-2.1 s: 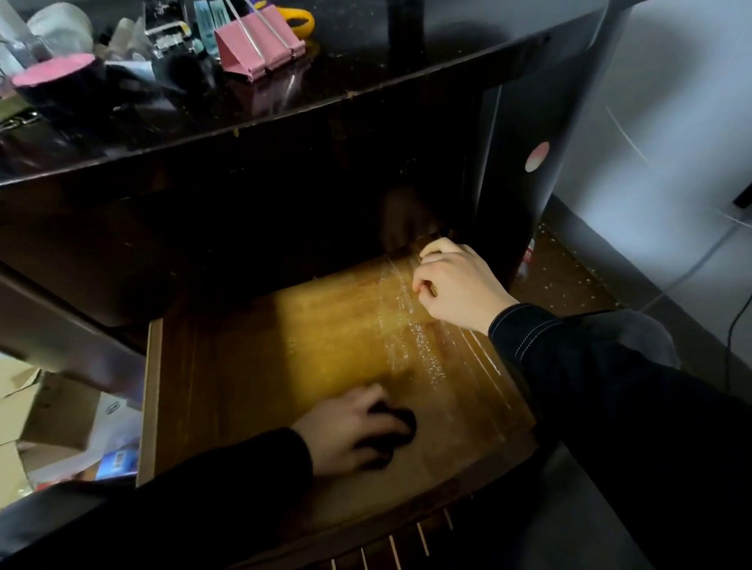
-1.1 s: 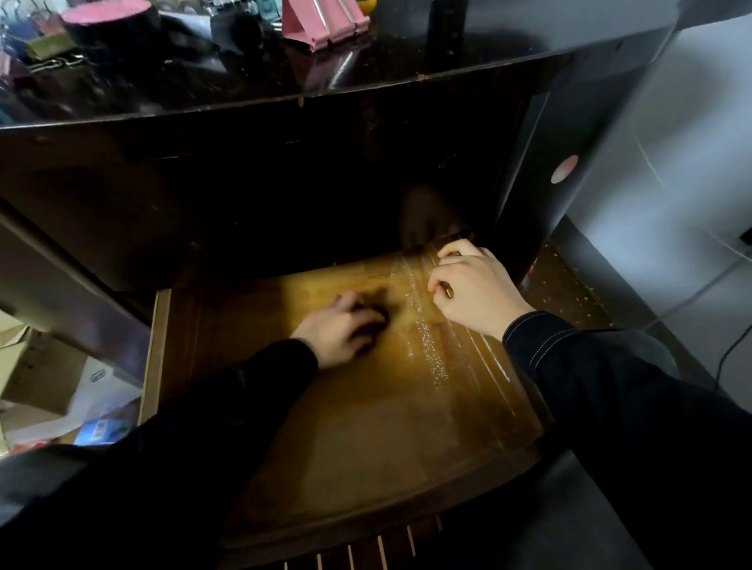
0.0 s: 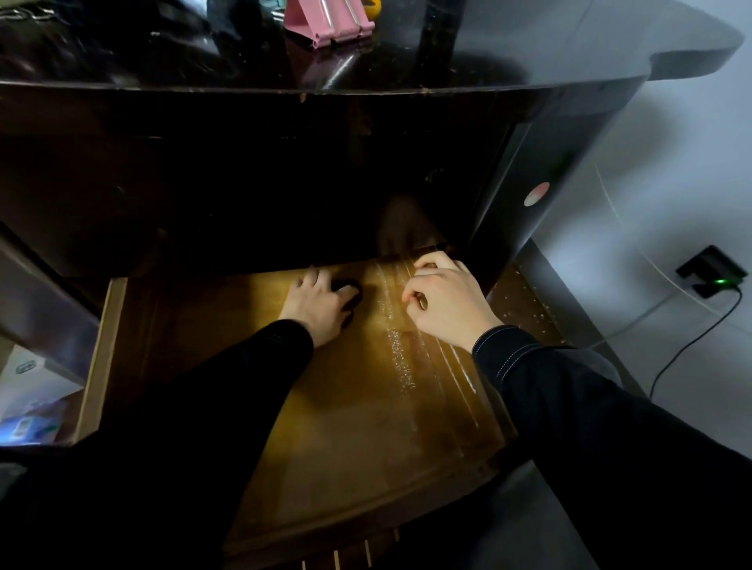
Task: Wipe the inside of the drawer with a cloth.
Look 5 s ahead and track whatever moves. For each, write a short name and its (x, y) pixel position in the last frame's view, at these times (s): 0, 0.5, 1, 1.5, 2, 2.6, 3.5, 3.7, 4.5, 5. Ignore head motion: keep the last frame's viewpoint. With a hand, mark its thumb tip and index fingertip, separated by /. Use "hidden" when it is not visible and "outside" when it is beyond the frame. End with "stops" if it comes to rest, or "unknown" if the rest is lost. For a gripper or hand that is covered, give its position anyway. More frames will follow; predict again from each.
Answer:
purple cloth: (348, 299) (348, 286) (333, 289) (334, 308) (342, 311) (350, 308) (367, 288) (357, 333) (372, 278) (365, 315)
left hand: (347, 307)/(354, 280) (343, 297)/(358, 276) (331, 294)/(343, 274) (332, 313)/(344, 295) (338, 319)/(354, 300) (344, 313)/(362, 298) (361, 291)/(376, 272) (347, 343)/(370, 328) (367, 276)/(381, 262) (357, 322)/(373, 293)
right hand: (412, 299)/(408, 309) (413, 297)/(408, 308) (412, 297)/(408, 308) (412, 296)/(409, 307) (415, 294)/(413, 306) (413, 295)/(411, 308) (411, 295)/(409, 305) (414, 295)/(409, 304) (411, 295)/(407, 304) (444, 295)/(443, 275)

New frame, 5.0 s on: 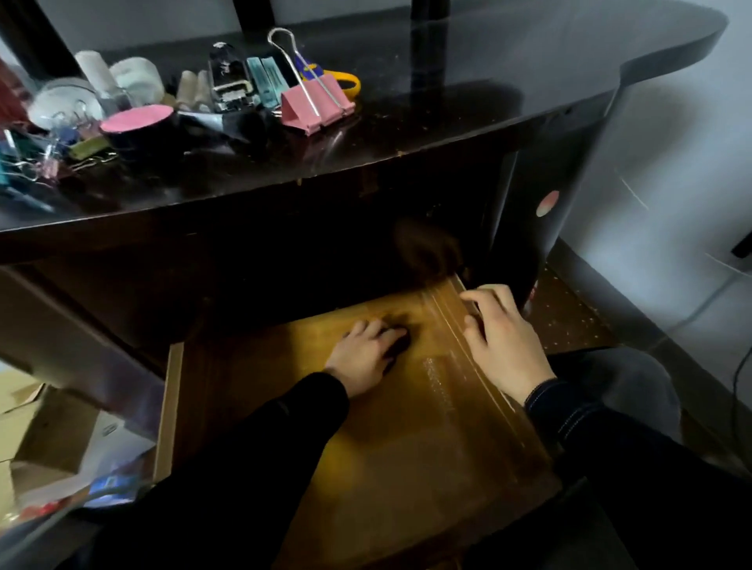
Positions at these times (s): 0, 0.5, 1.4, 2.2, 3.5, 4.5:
purple cloth: (397, 346) (425, 336) (421, 350) (436, 344) (449, 356) (458, 492)
left hand: (390, 353)/(401, 323) (417, 347)/(438, 324) (418, 358)/(430, 334) (431, 356)/(441, 332) (450, 381)/(444, 348) (436, 489)/(462, 480)

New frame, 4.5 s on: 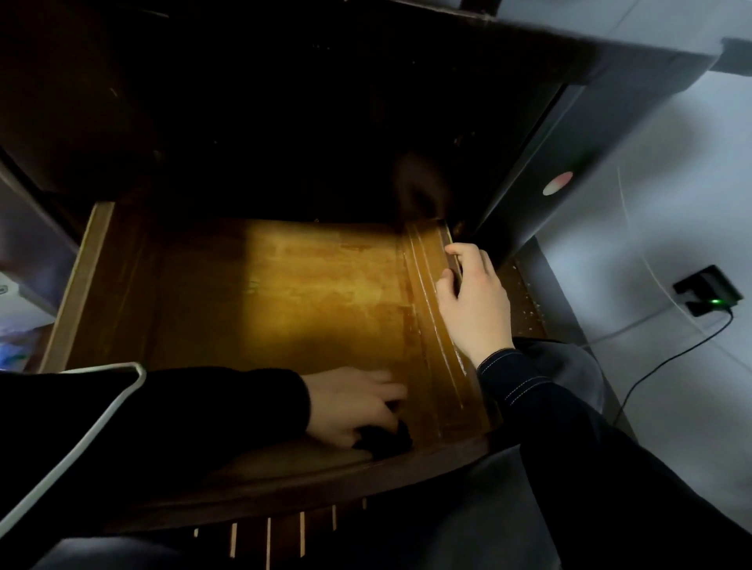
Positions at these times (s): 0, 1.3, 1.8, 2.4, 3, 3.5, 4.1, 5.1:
purple cloth: (385, 436) (408, 305) (415, 358) (413, 361) (405, 313) (389, 432) (367, 441) (246, 285)
left hand: (366, 429)/(392, 426) (408, 325)/(402, 307) (405, 387)/(414, 358) (398, 386)/(424, 362) (403, 339)/(404, 310) (370, 426)/(413, 431) (342, 441)/(385, 437) (223, 290)/(220, 295)
right hand: (447, 270)/(450, 249) (448, 268)/(451, 247) (448, 271)/(449, 249) (447, 270)/(450, 248) (448, 269)/(450, 248) (448, 270)/(451, 247) (446, 270)/(448, 248) (274, 255)/(280, 243)

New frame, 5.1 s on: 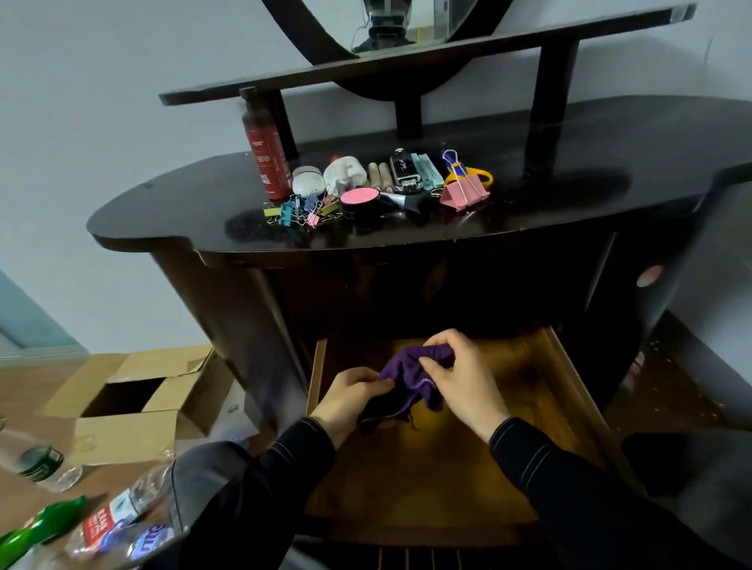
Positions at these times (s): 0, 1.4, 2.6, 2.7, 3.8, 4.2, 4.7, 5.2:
purple cloth: (408, 380) (349, 364) (348, 351) (351, 354) (344, 360) (351, 370) (347, 370) (349, 379)
left hand: (395, 384)/(391, 388) (319, 365)/(321, 360) (320, 365)/(321, 360) (319, 366)/(321, 360) (321, 363)/(320, 341) (321, 367)/(322, 341) stops
right hand: (423, 358)/(426, 350) (363, 369)/(352, 352) (350, 355)/(347, 346) (355, 365)/(346, 350) (360, 354)/(358, 345) (360, 365)/(349, 358) (361, 373)/(350, 359) (360, 379)/(349, 360)

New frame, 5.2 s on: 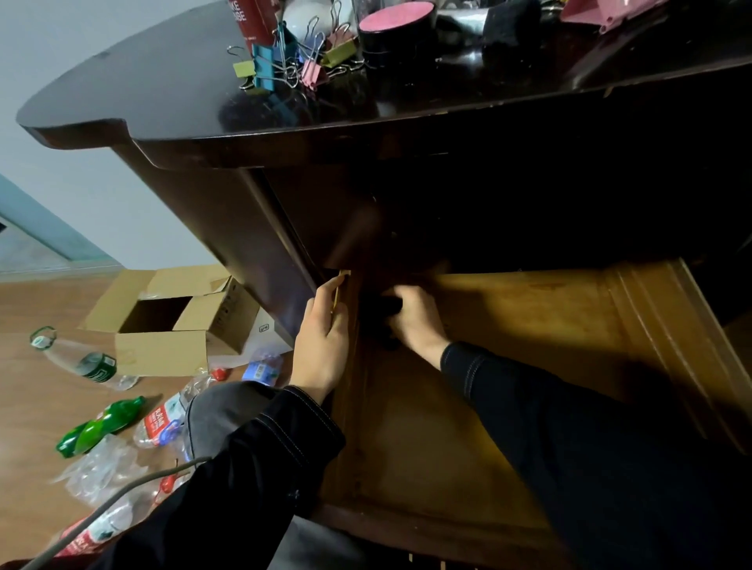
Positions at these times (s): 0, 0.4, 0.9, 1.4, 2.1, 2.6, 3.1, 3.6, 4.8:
purple cloth: (381, 315) (383, 298) (383, 307) (378, 290) (372, 298) (375, 315) (370, 300) (374, 322) (370, 339)
right hand: (394, 316)/(381, 292) (388, 304)/(381, 278) (382, 316)/(377, 292) (377, 301)/(370, 281) (375, 318)/(374, 289) (387, 328)/(378, 301) (371, 322)/(372, 295) (386, 328)/(379, 308) (380, 350)/(374, 318)

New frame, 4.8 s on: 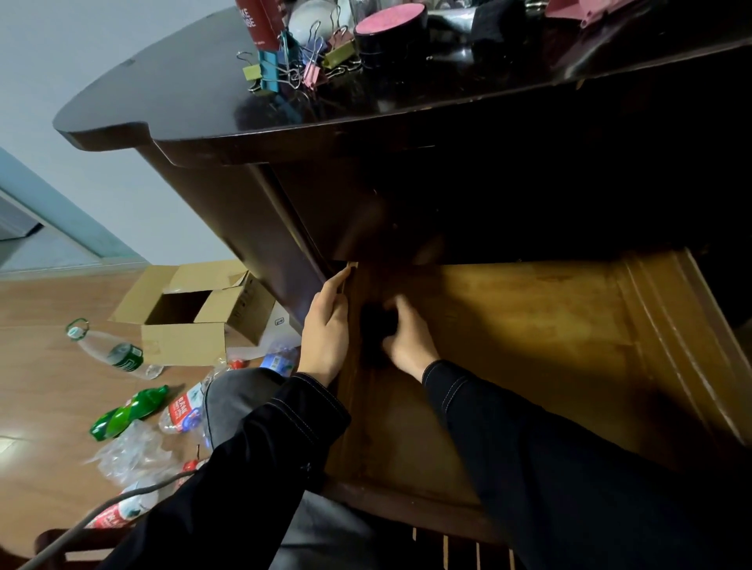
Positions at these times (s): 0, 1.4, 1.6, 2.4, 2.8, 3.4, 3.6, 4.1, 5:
purple cloth: (377, 329) (383, 342) (383, 310) (368, 321) (369, 344) (368, 338) (376, 380) (365, 348) (370, 383)
left hand: (338, 300)/(349, 269) (338, 301)/(348, 270) (337, 300)/(348, 268) (333, 331)/(340, 302) (331, 329)/(341, 313) stops
right hand: (386, 340)/(381, 310) (384, 338)/(383, 317) (388, 309)/(385, 294) (372, 336)/(371, 314) (370, 364)/(366, 337) (365, 363)/(362, 332) (380, 387)/(369, 358) (363, 373)/(360, 340) (373, 397)/(366, 366)

